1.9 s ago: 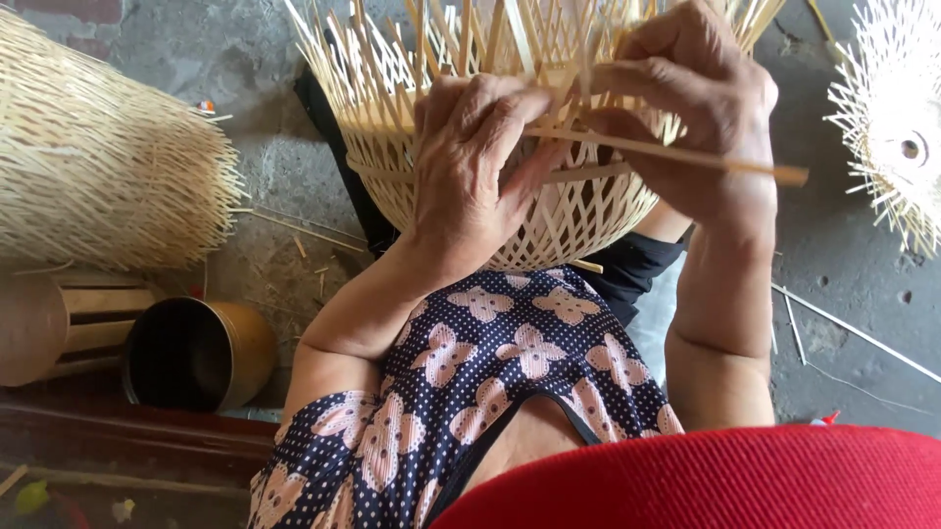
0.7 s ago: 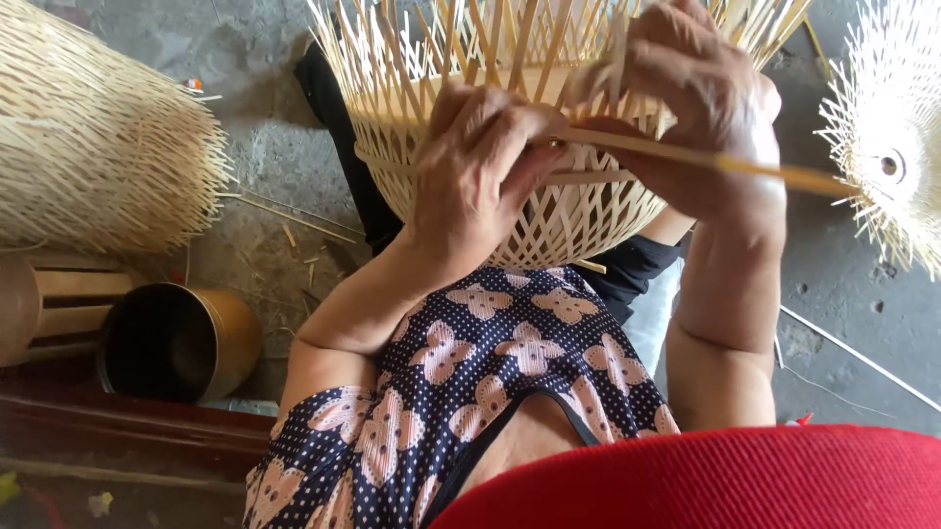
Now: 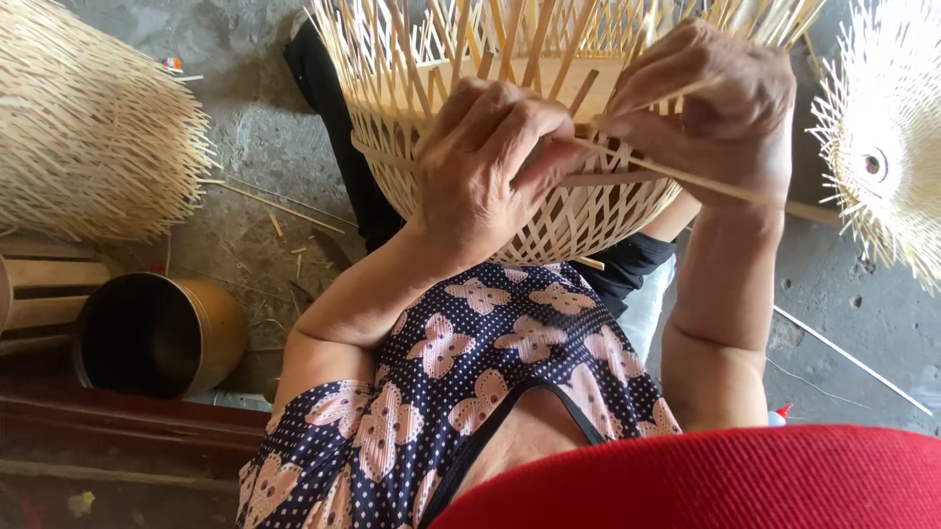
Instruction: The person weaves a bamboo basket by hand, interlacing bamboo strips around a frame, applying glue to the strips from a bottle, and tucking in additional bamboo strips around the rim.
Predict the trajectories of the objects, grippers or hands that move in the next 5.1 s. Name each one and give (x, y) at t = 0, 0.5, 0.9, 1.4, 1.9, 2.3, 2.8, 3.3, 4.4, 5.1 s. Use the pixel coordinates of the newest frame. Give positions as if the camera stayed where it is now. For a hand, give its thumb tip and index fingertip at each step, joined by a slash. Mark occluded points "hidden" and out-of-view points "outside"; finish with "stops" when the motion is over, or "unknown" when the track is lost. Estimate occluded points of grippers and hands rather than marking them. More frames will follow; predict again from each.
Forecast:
thin bamboo weaving strip: (698, 179) (716, 110) (665, 118) (653, 113) (636, 126) (631, 127) (640, 114) (619, 121) (623, 121) (627, 118)
left hand: (584, 139)/(553, 124) (567, 135)/(571, 107) (587, 121)/(566, 112) (595, 107)/(573, 103) (594, 117)/(572, 111) (602, 105)/(573, 93) (619, 84)/(605, 64) (589, 273)/(595, 190) (567, 251)/(557, 177) (547, 168)/(540, 139)
right hand: (610, 109)/(629, 116) (592, 140)/(599, 122) (664, 123)/(684, 103) (634, 117)/(658, 121) (631, 115)/(661, 113) (627, 117)/(655, 114) (642, 114)/(666, 110) (637, 118)/(662, 116) (643, 115)/(655, 96) (643, 112)/(656, 106)

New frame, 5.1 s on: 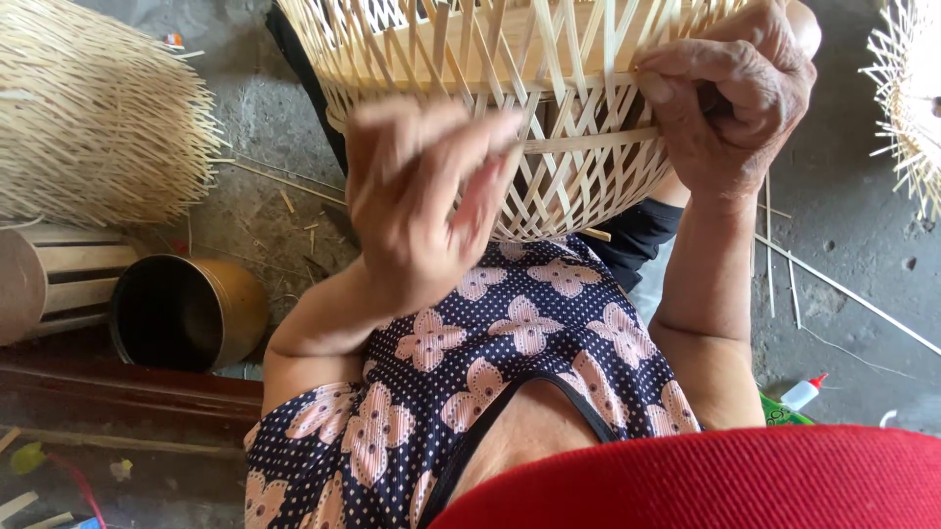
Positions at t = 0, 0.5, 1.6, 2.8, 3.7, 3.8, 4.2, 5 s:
open-weave bamboo basket on a wooden form: (507, 88) (508, 87) (508, 90) (485, 95) (520, 78) (515, 86) (517, 83) (507, 89)
thin bamboo weaving strip: (617, 79) (620, 80) (629, 86) (623, 88) (694, 94) (697, 102) (729, 130) (724, 114)
left hand: (519, 149)/(504, 118) (553, 50)/(516, 73) unknown
right hand: (636, 71)/(652, 63) (636, 71)/(658, 69) (652, 78)/(678, 79) (630, 80)/(661, 78) (716, 111)/(747, 95) (738, 94)/(761, 84) (666, 90)/(706, 48) (660, 113)/(714, 65)

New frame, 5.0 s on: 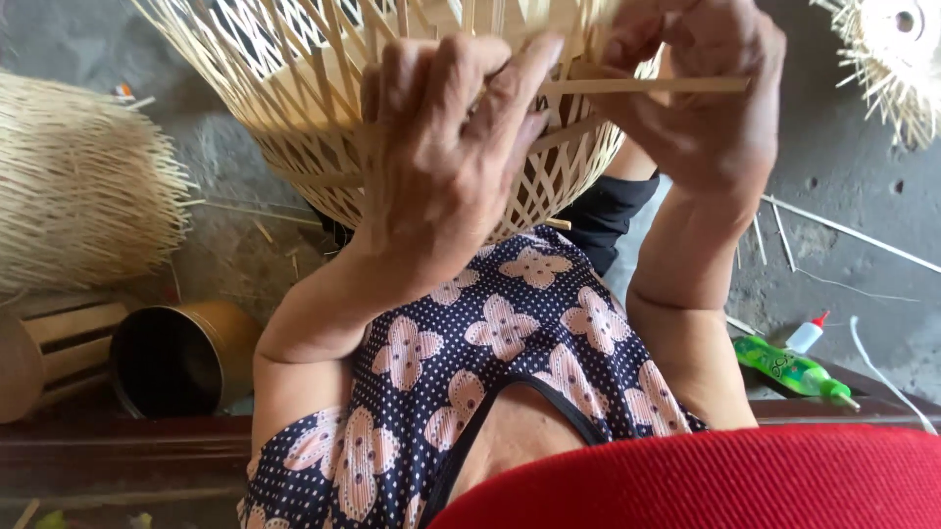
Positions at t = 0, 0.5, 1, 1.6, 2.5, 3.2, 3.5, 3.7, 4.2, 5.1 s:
open-weave bamboo basket on a wooden form: (426, 100) (428, 96) (436, 84) (453, 91) (446, 92) (442, 100) (445, 100) (441, 99) (438, 100) (432, 95)
thin bamboo weaving strip: (644, 85) (638, 82) (637, 90) (618, 94) (650, 97) (648, 128) (660, 103) (657, 106) (642, 153) (661, 160)
left hand: (524, 97)/(534, 56) (536, 71)/(545, 19) (552, 79)/(563, 52) (537, 93)/(544, 61) (535, 111)/(539, 70) (544, 115)/(538, 80) (544, 107)/(543, 82) (543, 105)/(543, 84) (549, 109)/(539, 77) (565, 130)/(545, 92)
right hand: (583, 94)/(624, 38) (616, 85)/(644, 38) (589, 77)/(638, 35) (631, 97)/(652, 79) (588, 66)/(601, 14) (566, 89)/(591, 40) (557, 89)/(590, 25) (560, 87)/(594, 27) (565, 75)/(579, 59) (574, 94)/(607, 86)

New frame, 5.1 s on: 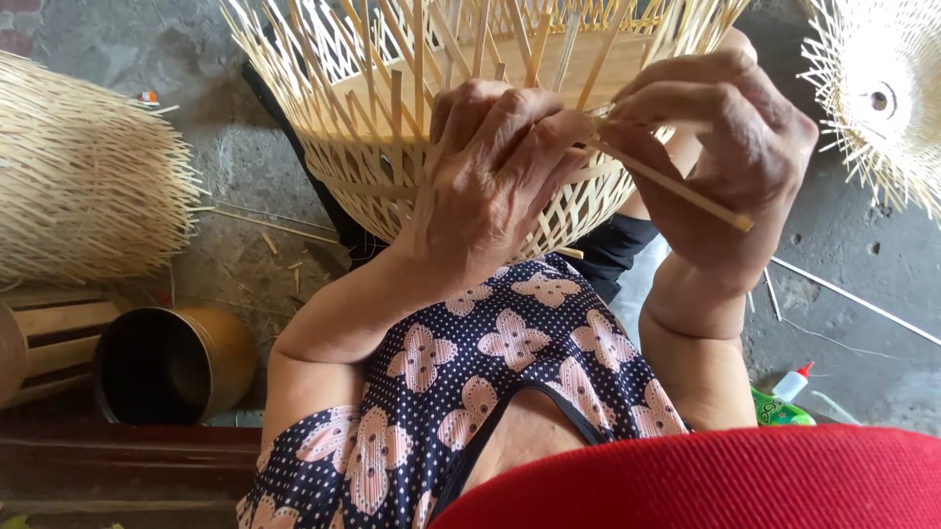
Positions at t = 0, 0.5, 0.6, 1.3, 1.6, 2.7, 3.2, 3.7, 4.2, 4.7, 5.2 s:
open-weave bamboo basket on a wooden form: (473, 115) (467, 115) (464, 115) (477, 111) (473, 109) (503, 87) (501, 152) (472, 118) (498, 124) (486, 129) (482, 121)
thin bamboo weaving strip: (669, 184) (674, 135) (679, 122) (650, 90) (621, 95) (638, 84) (540, 180) (583, 98) (608, 103) (620, 100) (628, 103)
left hand: (584, 154)/(572, 119) (577, 133)/(565, 122) (576, 130)/(563, 121) (587, 117)/(578, 88) (578, 111)/(565, 91) (592, 243)/(616, 141) (567, 284)/(592, 180) (580, 289)/(576, 195) (583, 279)/(583, 215) (514, 162)/(506, 119) unknown
right hand: (599, 122)/(630, 117) (627, 130)/(651, 123) (619, 135)/(637, 132) (660, 77)/(680, 83) (631, 101)/(652, 97) (648, 84)/(672, 80) (618, 132)/(621, 124) (618, 94)/(644, 82) (643, 98)/(659, 88) (640, 95)/(669, 93) (647, 95)/(675, 99)

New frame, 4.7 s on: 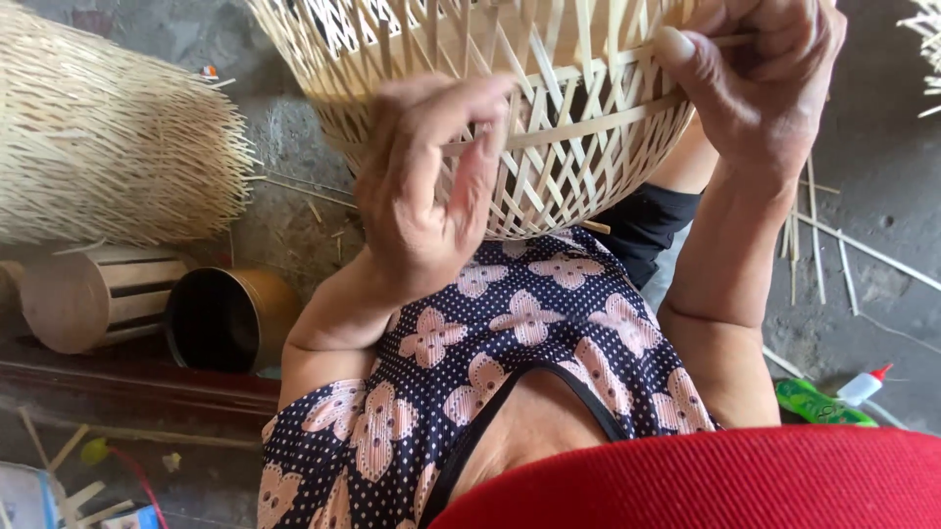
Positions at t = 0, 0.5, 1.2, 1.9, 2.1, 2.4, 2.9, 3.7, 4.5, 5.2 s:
open-weave bamboo basket on a wooden form: (500, 88) (494, 79) (484, 80) (474, 99) (486, 58) (522, 88) (489, 85) (503, 103) (505, 99) (485, 90)
thin bamboo weaving strip: (647, 53) (654, 55) (641, 57) (637, 75) (612, 96) (578, 125) (641, 77) (640, 149) (604, 135) (596, 134)
right hand: (669, 46)/(706, 43) (673, 43)/(711, 50) (661, 48)/(696, 55) (651, 66)/(673, 62) (646, 42)/(658, 29) (645, 70)/(659, 47) (692, 105)/outside (682, 120)/outside (651, 124)/outside (641, 94)/(678, 13)

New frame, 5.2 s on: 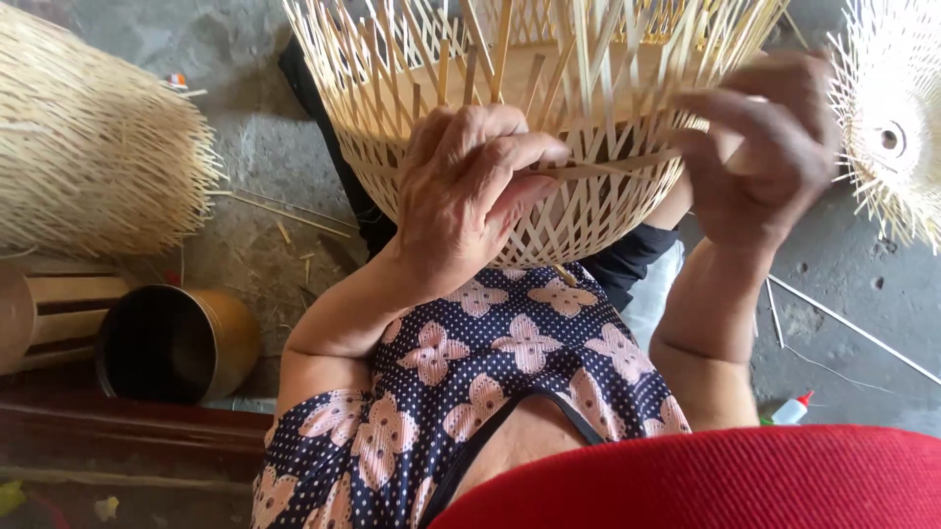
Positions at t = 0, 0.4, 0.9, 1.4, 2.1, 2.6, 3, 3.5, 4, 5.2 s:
open-weave bamboo basket on a wooden form: (518, 115) (508, 120) (508, 122) (494, 127) (491, 140) (489, 137) (518, 119) (557, 116) (532, 120) (525, 118)
thin bamboo weaving strip: (617, 166) (591, 173) (579, 180) (590, 183) (575, 139) (575, 133) (588, 135) (603, 137) (618, 139) (601, 129)
left hand: (560, 171)/(547, 142) (560, 176)/(547, 146) (566, 187)/(548, 155) (554, 162)/(533, 151) (544, 151)/(526, 139) (549, 139)/(518, 128) (569, 118)/(543, 119) (549, 143)/(519, 119) (500, 178)/(500, 149) (538, 98)/(524, 32)
right hand: (657, 135)/(697, 71) (565, 121)/(596, 49) (560, 148)/(580, 102) (587, 127)/(597, 117) (622, 113)/(631, 116) (603, 133)/(626, 140) (620, 146)/(635, 130) (596, 148)/(632, 142) (634, 134)/(667, 138) (625, 121)/(661, 133)

